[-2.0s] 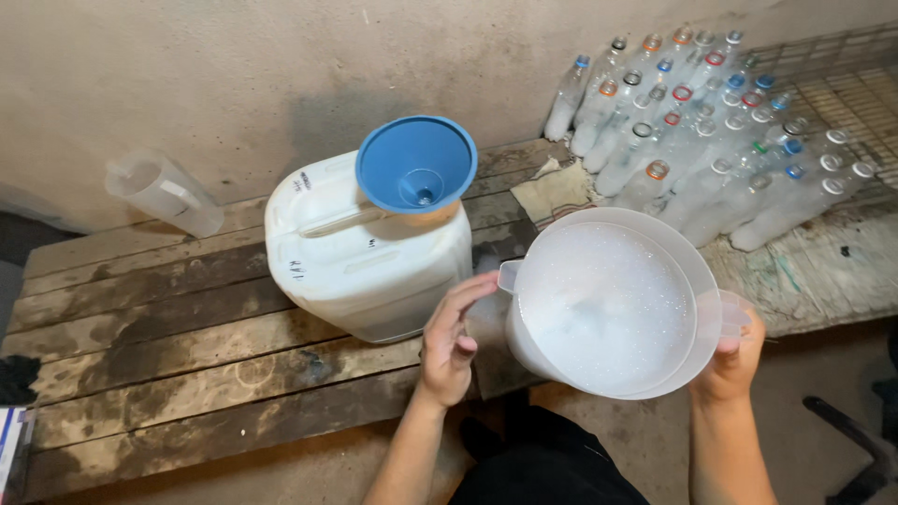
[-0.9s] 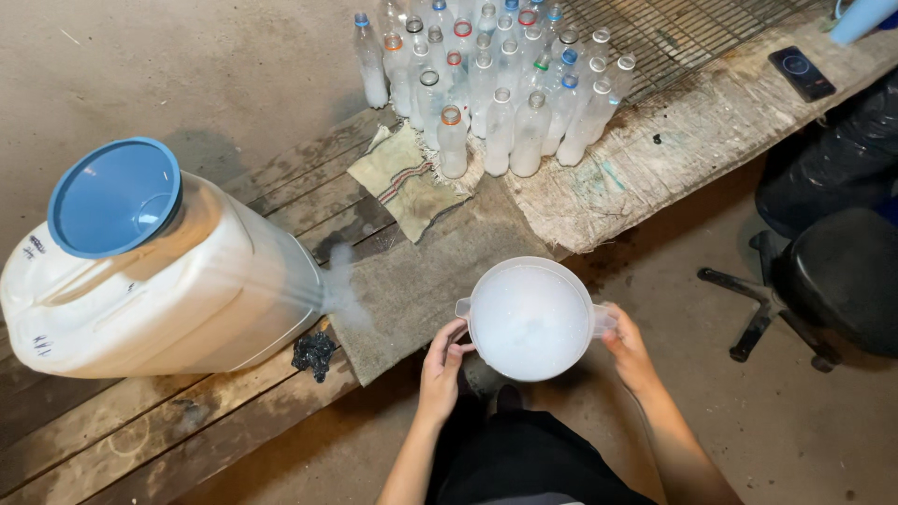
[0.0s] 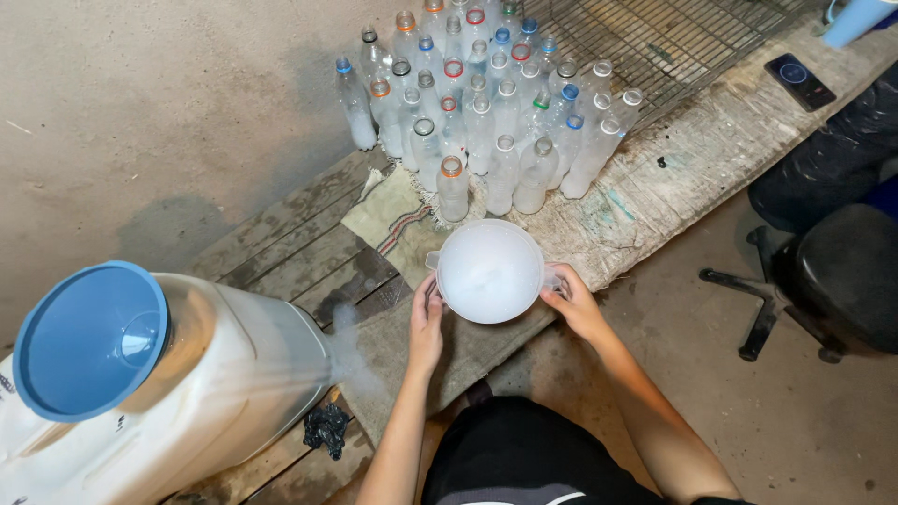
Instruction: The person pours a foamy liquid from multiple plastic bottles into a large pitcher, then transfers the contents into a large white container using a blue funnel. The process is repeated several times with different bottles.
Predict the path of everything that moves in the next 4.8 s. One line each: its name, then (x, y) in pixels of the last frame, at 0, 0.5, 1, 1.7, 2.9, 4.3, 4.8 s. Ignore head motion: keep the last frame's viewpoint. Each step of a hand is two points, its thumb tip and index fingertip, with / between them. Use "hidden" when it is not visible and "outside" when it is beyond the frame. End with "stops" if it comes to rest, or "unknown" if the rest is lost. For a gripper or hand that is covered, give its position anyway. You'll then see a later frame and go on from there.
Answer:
clear bottle with red neck ring: (476, 41) (476, 41) (476, 41) (479, 38) (475, 1) (394, 340) (424, 342)
clear bottle with pale blue neck ring: (492, 14) (492, 14) (492, 14) (492, 14) outside (575, 242) (574, 249)
left hand: (434, 298)/(434, 276) (465, 284)/(450, 259) (530, 174)/(520, 148) (485, 35)/(481, 20) outside (394, 339)/(383, 316) (421, 344)/(408, 324)
right hand: (535, 290)/(540, 268) (591, 285)/(604, 264) (593, 214)/(609, 190) (536, 18)/outside outside (580, 235)/(579, 213) (574, 243)/(574, 223)

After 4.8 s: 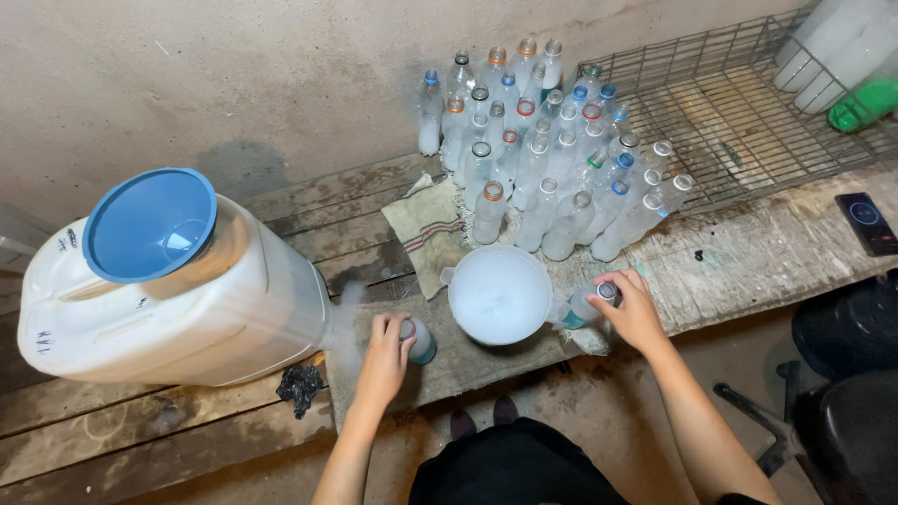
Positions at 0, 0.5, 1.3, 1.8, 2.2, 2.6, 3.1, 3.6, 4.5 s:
clear bottle with red neck ring: (417, 339) (405, 337) (419, 328) (403, 323) (399, 321) (397, 319) (394, 316) (390, 305) (389, 291)
clear bottle with pale blue neck ring: (586, 304) (582, 300) (589, 276) (606, 252) (612, 243) (615, 238) (620, 231) (623, 223) (626, 207)
left hand: (414, 339)/(409, 317) (429, 339)/(382, 323) (423, 352)/(399, 304) (401, 315)/(423, 285) (405, 309)/(427, 284) (404, 305)/(427, 283) (405, 301)/(427, 279) (405, 292)/(428, 273) (407, 284)/(439, 267)
right hand: (588, 299)/(595, 281) (561, 306)/(589, 277) (589, 285)/(591, 254) (605, 266)/(572, 236) (604, 252)/(572, 231) (602, 242)/(575, 227) (603, 229)/(575, 221) (605, 219)/(575, 214) (596, 206)/(570, 205)

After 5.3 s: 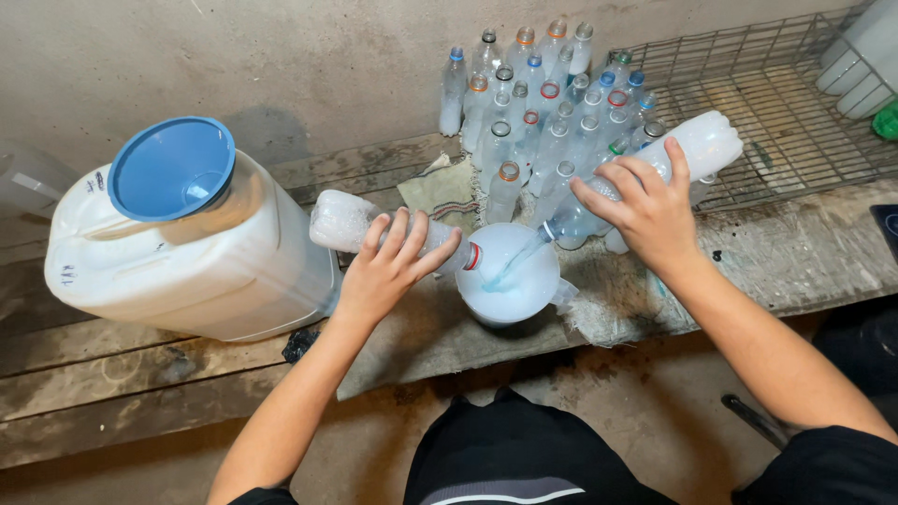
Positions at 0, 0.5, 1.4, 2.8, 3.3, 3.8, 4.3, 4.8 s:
clear bottle with red neck ring: (391, 236) (390, 229) (414, 259) (425, 257) (422, 258) (426, 255) (458, 267) (525, 245)
clear bottle with pale blue neck ring: (644, 178) (647, 182) (609, 256) (561, 244) (577, 256) (554, 259) (585, 297) (632, 280)
left hand: (416, 239)/(455, 232) (397, 237)/(452, 228) (415, 277)/(437, 232) (427, 282)/(441, 230) (425, 280)/(436, 228) (429, 282)/(431, 223) (488, 306)/(458, 223) (545, 273)/(512, 194)
right hand: (593, 186)/(578, 184) (597, 186)/(581, 183) (590, 258)/(575, 240) (519, 250)/(519, 258) (537, 282)/(529, 246) (552, 285)/(561, 241) (579, 318)/(588, 265) (618, 308)/(651, 254)

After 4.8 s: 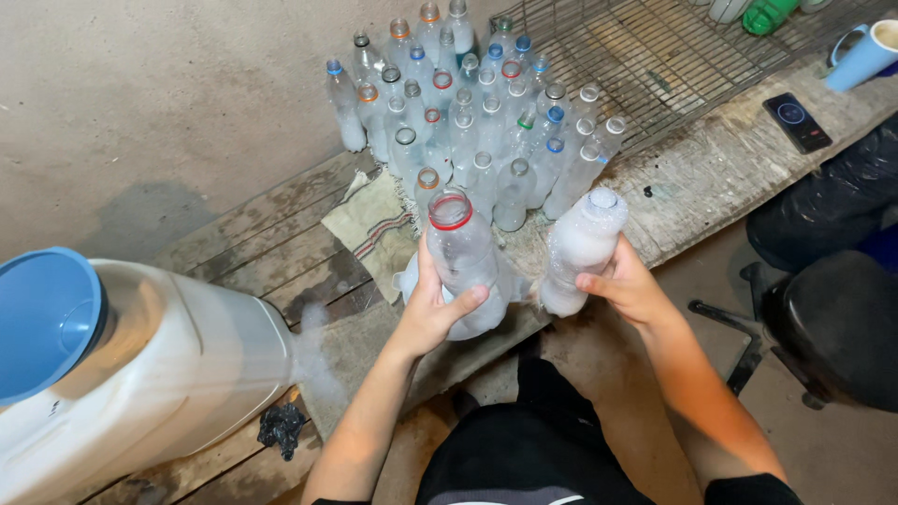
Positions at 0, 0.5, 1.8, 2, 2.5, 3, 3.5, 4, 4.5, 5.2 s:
clear bottle with red neck ring: (464, 262) (471, 40) (470, 49) (472, 55) (454, 47) stops
clear bottle with pale blue neck ring: (579, 252) (613, 7) (488, 12) (487, 22) (471, 23) stops
clear bottle with orange neck ring: (431, 35) (431, 35) (431, 35) (431, 35) (429, 40) (431, 58) (431, 14) outside (403, 53) (369, 372)
clear bottle with grey neck ring: (460, 36) (460, 36) (460, 36) (460, 36) (456, 33) (454, 43) outside outside outside (547, 249)
left hand: (493, 288)/(434, 212) (493, 75)/(430, 15) (474, 70)/(453, 35) (475, 74)/(456, 46) (433, 30)/(428, 22) (432, 57)/(424, 41) outside outside outside (365, 362)/(348, 344)
right hand: (575, 284)/(589, 219) (590, 65)/outside (488, 43)/(480, 16) (491, 42)/(484, 18) (460, 26)/(453, 14) (452, 46)/(448, 28) outside unknown

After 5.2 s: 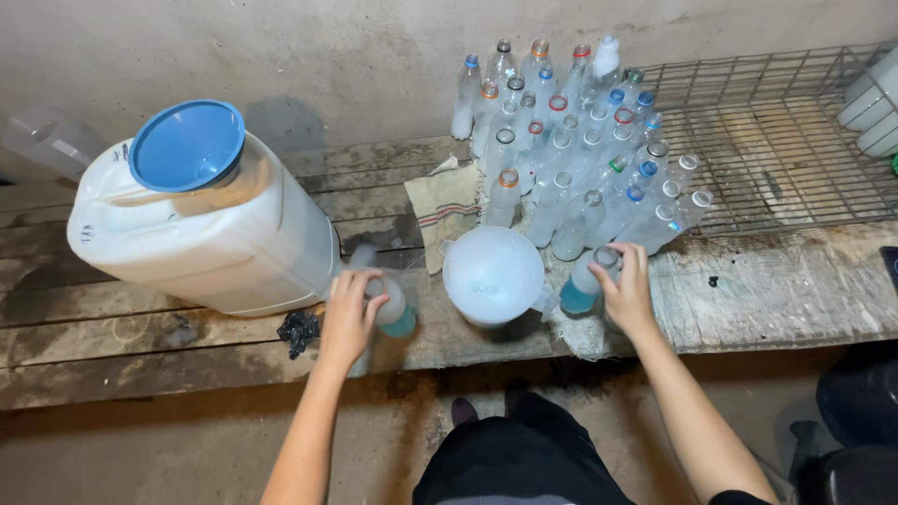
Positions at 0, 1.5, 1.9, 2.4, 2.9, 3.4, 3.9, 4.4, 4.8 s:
clear bottle with orange neck ring: (389, 306) (393, 316) (386, 296) (373, 283) (375, 277) (372, 269) (378, 255) (373, 246) (371, 248)
clear bottle with grey neck ring: (588, 281) (584, 287) (609, 257) (625, 226) (629, 210) (636, 196) (644, 176) (635, 163) (630, 157)
left hand: (389, 296)/(383, 275) (421, 321)/(383, 305) (399, 314)/(370, 274) (382, 299)/(381, 255) (371, 282)/(390, 249) (373, 264)/(395, 242) (393, 253)/(414, 236) (391, 247)/(416, 233) (394, 246)/(415, 235)
right hand: (590, 264)/(609, 247) (560, 297)/(589, 265) (589, 269)/(596, 231) (620, 240)/(583, 209) (619, 222)/(582, 196) (621, 210)/(581, 189) (608, 188)/(580, 180) (584, 183)/(558, 178) (570, 185)/(546, 178)

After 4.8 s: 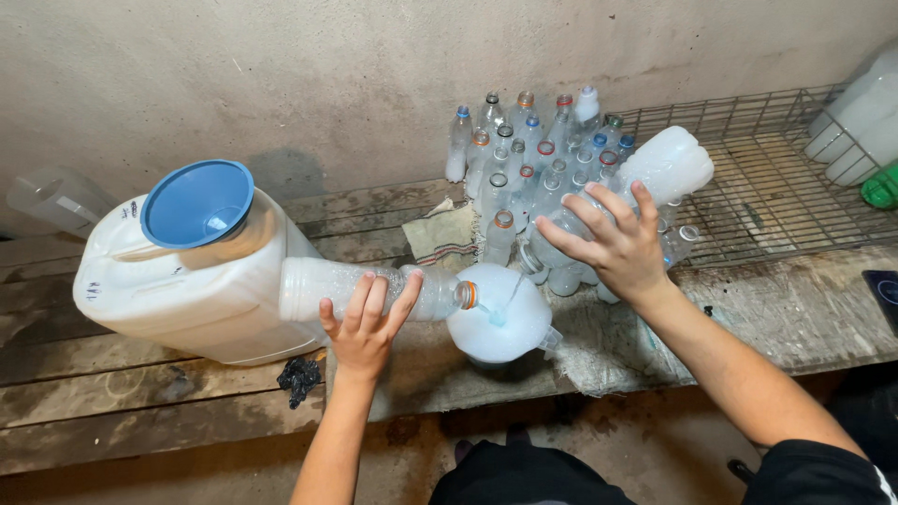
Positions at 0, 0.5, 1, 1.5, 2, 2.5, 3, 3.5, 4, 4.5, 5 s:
clear bottle with orange neck ring: (375, 293) (388, 313) (409, 281) (473, 131) (547, 54) (553, 54) (548, 70) (549, 68) (549, 74) (544, 110) (549, 109)
clear bottle with grey neck ring: (617, 201) (593, 268) (602, 294) (679, 186) (626, 77) (592, 94) (586, 106) (588, 100) (585, 105) (577, 106) (581, 97)
left hand: (397, 291)/(417, 279) (393, 330)/(394, 285) (439, 310)/(403, 265) (505, 155)/(437, 105) (560, 69)/(524, 20) (565, 68)/(533, 22) (558, 89)/(532, 45) (566, 87)/(527, 42) (559, 92)/(538, 52) (543, 111)/(534, 87) (532, 118)/(528, 110)
right hand: (563, 227)/(540, 221) (568, 293)/(558, 241) (566, 318)/(608, 250) (664, 204)/(714, 159) (606, 85)/(662, 47) (578, 102)/(608, 69) (571, 115)/(597, 78) (573, 105)/(608, 67) (575, 109)/(602, 79) (578, 116)/(597, 94) (584, 123)/(594, 104)

